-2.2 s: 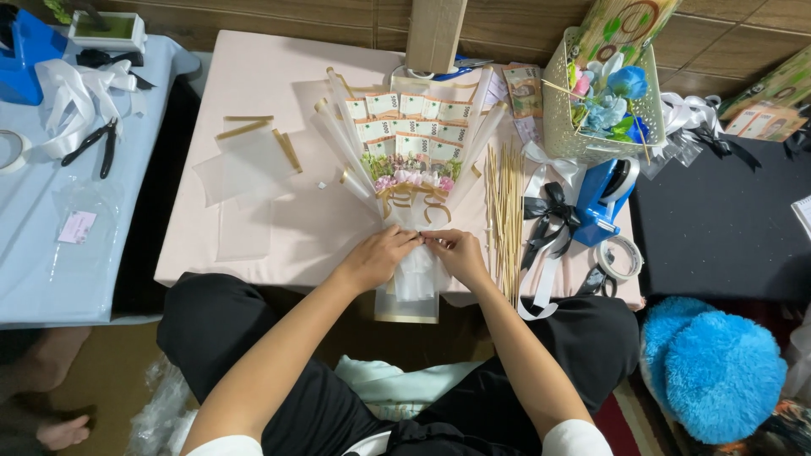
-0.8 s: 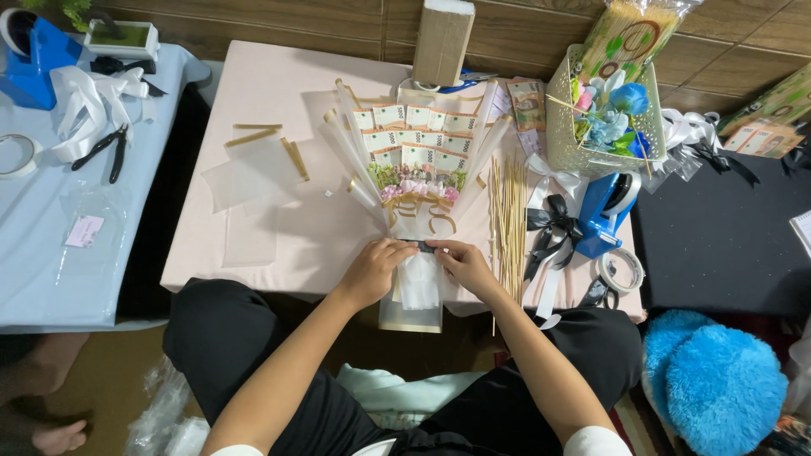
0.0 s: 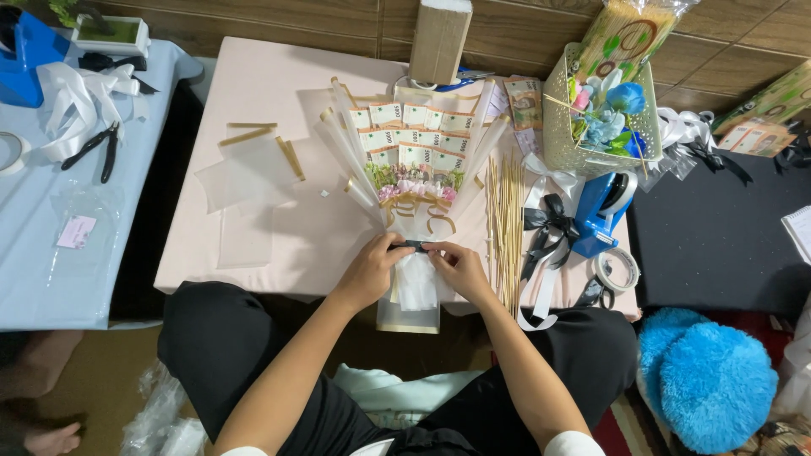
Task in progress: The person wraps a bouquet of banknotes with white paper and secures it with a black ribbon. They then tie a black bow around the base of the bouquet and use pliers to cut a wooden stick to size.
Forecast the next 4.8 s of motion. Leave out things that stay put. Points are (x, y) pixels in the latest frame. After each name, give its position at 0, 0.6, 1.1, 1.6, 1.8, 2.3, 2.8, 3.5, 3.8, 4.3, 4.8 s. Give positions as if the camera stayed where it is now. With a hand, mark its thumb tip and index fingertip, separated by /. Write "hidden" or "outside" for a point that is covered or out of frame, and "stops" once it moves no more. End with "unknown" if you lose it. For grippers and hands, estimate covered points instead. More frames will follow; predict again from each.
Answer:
left hand: (388, 253)/(409, 254) (386, 247)/(395, 243) (400, 247)/(382, 238) (401, 248)/(383, 236) (402, 247)/(383, 235) (400, 247)/(380, 235) (399, 242)/(380, 235) (402, 243)/(381, 235) (404, 245)/(384, 236) (403, 252)/(379, 236) (412, 228)/(412, 204)
right hand: (432, 257)/(424, 249) (431, 257)/(424, 245) (430, 254)/(424, 243) (431, 256)/(425, 245) (431, 253)/(425, 244) (441, 250)/(438, 241) (439, 249)/(446, 243) (435, 246)/(443, 238) (433, 247)/(444, 239) (431, 250)/(447, 239) (429, 232)/(437, 200)

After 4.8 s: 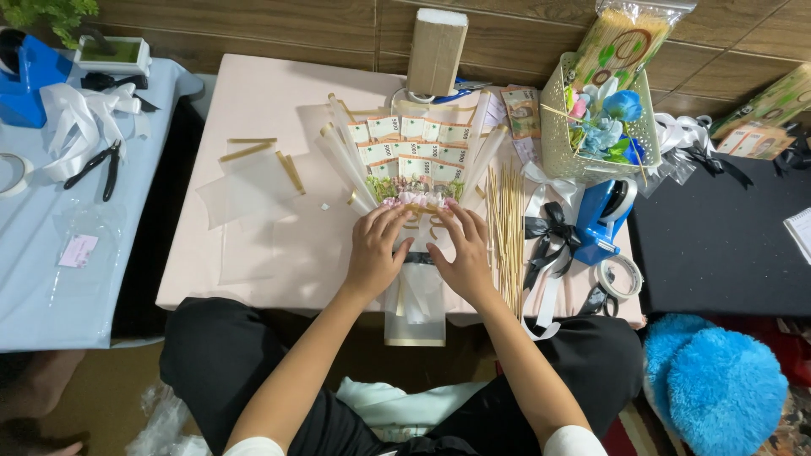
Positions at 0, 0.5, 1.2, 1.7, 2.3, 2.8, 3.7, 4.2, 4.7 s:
black ribbon bow: (554, 228) (554, 228) (554, 228) (554, 228) (554, 228) (552, 225) (557, 214) (573, 205) (588, 196)
left hand: (412, 239)/(411, 215) (398, 245)/(419, 240) (411, 279)/(411, 273) (412, 279)/(408, 274) (391, 264)/(385, 265) (369, 280)/(361, 272) stops
right hand: (429, 243)/(436, 211) (427, 245)/(428, 223) (419, 281)/(418, 282) (420, 280)/(420, 277) (571, 229)/(575, 223) (561, 219)/(571, 223) (565, 217)/(575, 218) (575, 216)/(584, 214) (585, 215)/(596, 207)

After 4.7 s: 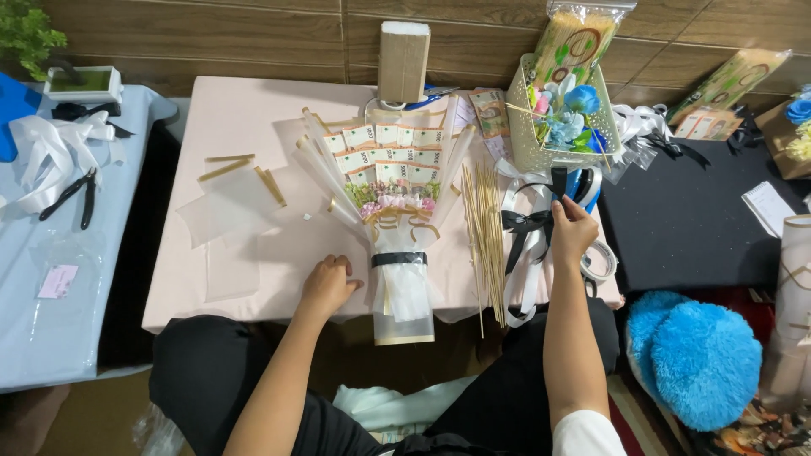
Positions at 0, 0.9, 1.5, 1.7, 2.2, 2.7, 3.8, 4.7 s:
black ribbon bow: (558, 185) (422, 260) (423, 300) (426, 300) (415, 290) (408, 282) (420, 286) (421, 283)
left hand: (358, 283)/(346, 275) (390, 285)/(371, 254) (416, 301)/(419, 293) (417, 301)/(419, 301) (412, 289)/(409, 288) (405, 276)/(400, 293) (415, 282)/(417, 291) (425, 292)/(420, 287)
right hand: (557, 203)/(567, 195) (453, 270)/(456, 256) (433, 294)/(430, 291) (427, 300)/(433, 293) (426, 301)/(435, 272) (432, 288)/(435, 264) (421, 295)/(432, 273) (427, 289)/(431, 269)

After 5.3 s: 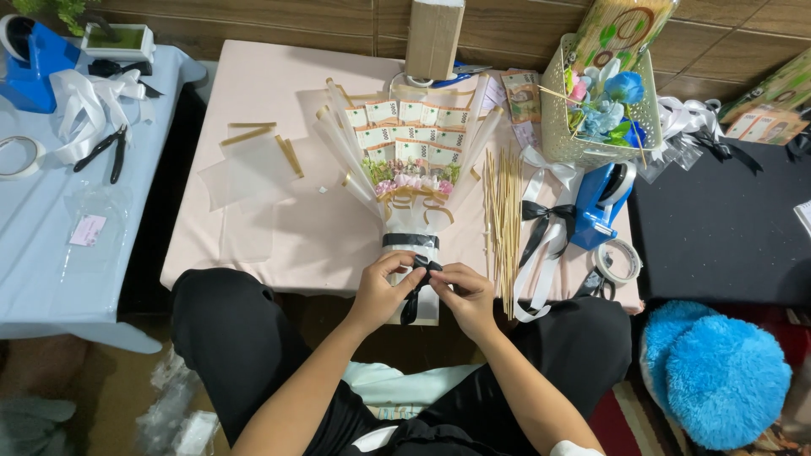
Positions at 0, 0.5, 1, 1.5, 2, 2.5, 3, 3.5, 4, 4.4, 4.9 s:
black ribbon bow: (424, 267) (426, 270) (429, 260) (431, 257) (443, 257) (430, 243) (435, 242) (439, 250) (429, 259) (426, 260) (420, 259)
left hand: (423, 270)/(419, 270) (414, 263)/(415, 269) (433, 284)/(414, 260) (421, 283)/(410, 251) (421, 280)/(414, 275) (405, 254)/(409, 263) (414, 258)/(413, 275) (413, 259)/(415, 274) (398, 251)/(401, 257) (413, 261)/(406, 260) (401, 257)/(400, 254)
right hand: (429, 283)/(431, 270) (439, 270)/(446, 256) (438, 269)/(443, 257) (440, 265)/(447, 252) (454, 261)/(461, 249) (418, 281)/(427, 279) (416, 284)/(430, 282) (420, 282)/(431, 289) (415, 289)/(422, 295) (416, 287)/(421, 293) (410, 291)/(417, 297)

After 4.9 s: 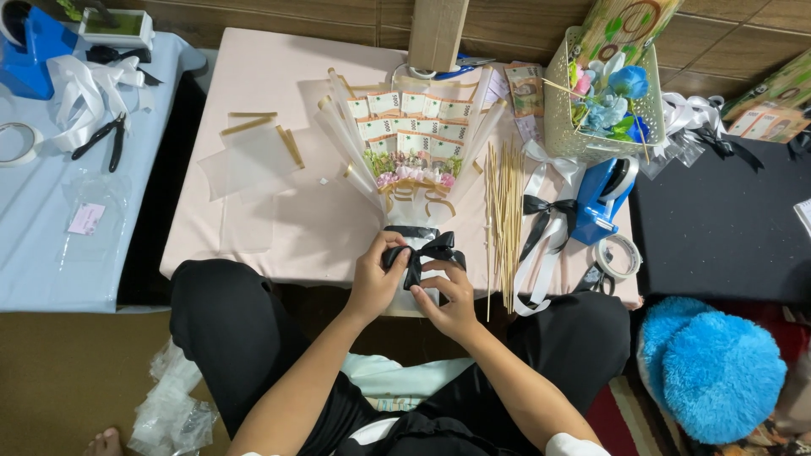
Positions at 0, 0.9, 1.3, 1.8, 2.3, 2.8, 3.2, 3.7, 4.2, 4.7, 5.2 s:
black ribbon bow: (423, 252) (418, 247) (423, 254) (427, 256) (507, 228) (516, 199) (471, 191) stops
wooden stick: hidden hidden hidden hidden hidden hidden (492, 255) (502, 243) (451, 257) (411, 259) (388, 237)
left hand: (404, 250)/(404, 247) (413, 250)/(413, 247) (422, 258)/(422, 252) (425, 260)/(430, 242) (397, 251)/(378, 224) (371, 247)/(361, 230) (367, 246)/(361, 233) (385, 248)/(379, 237) (450, 258)/(452, 241) (412, 253)/(412, 246) (389, 234)/(390, 231)
right hand: (413, 284)/(419, 290) (419, 278)/(411, 284) (433, 265)/(452, 256) (441, 260)/(441, 251) (532, 240)/(538, 238) (532, 212)/(535, 208) (493, 243)/(496, 241) (506, 234)/(512, 231) (444, 268)/(444, 265) (575, 249)/(589, 238) (600, 264)/(607, 261)

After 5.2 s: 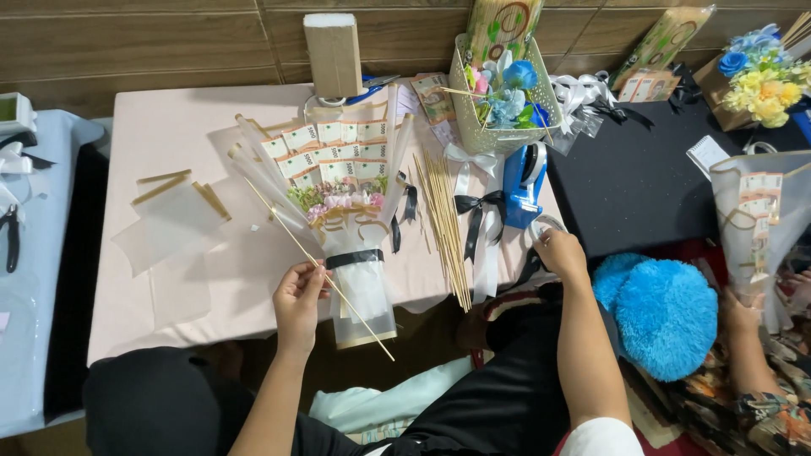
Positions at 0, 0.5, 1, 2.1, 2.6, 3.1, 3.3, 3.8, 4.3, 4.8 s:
banknote bouquet in white wrapping: (341, 204) (341, 204) (342, 204) (306, 221) stops
black ribbon band: (354, 257) (354, 257) (355, 257) (320, 279) (320, 279) (320, 279) (320, 279) (320, 279) (320, 279) hidden
wooden stick: (321, 271) (302, 275) (312, 294) (124, 282) (139, 239) (148, 220) (152, 220) (147, 228) (240, 259) (319, 257)
blue-handled pliers: (367, 90) (367, 90) (367, 90) (367, 90) (367, 90) (353, 85) (366, 90) (387, 88) (405, 195) (361, 298)
left hand: (321, 268)/(322, 264) (300, 269)/(302, 264) (304, 274)/(310, 276) (126, 274)/(123, 275) (136, 234)/(141, 235) (149, 220)/(155, 219) (151, 220)/(159, 218) (146, 224)/(153, 225) (241, 251)/(245, 250) (332, 273)/(332, 259)
right hand: (534, 244)/(541, 240) (534, 235)/(540, 223) (400, 255)/(387, 253) (416, 191)/(417, 183) (373, 124)/(365, 109) (349, 97)/(356, 96) (376, 111)/(372, 99) (395, 101)/(395, 81) (426, 195)/(424, 212) (374, 300)/(364, 285)

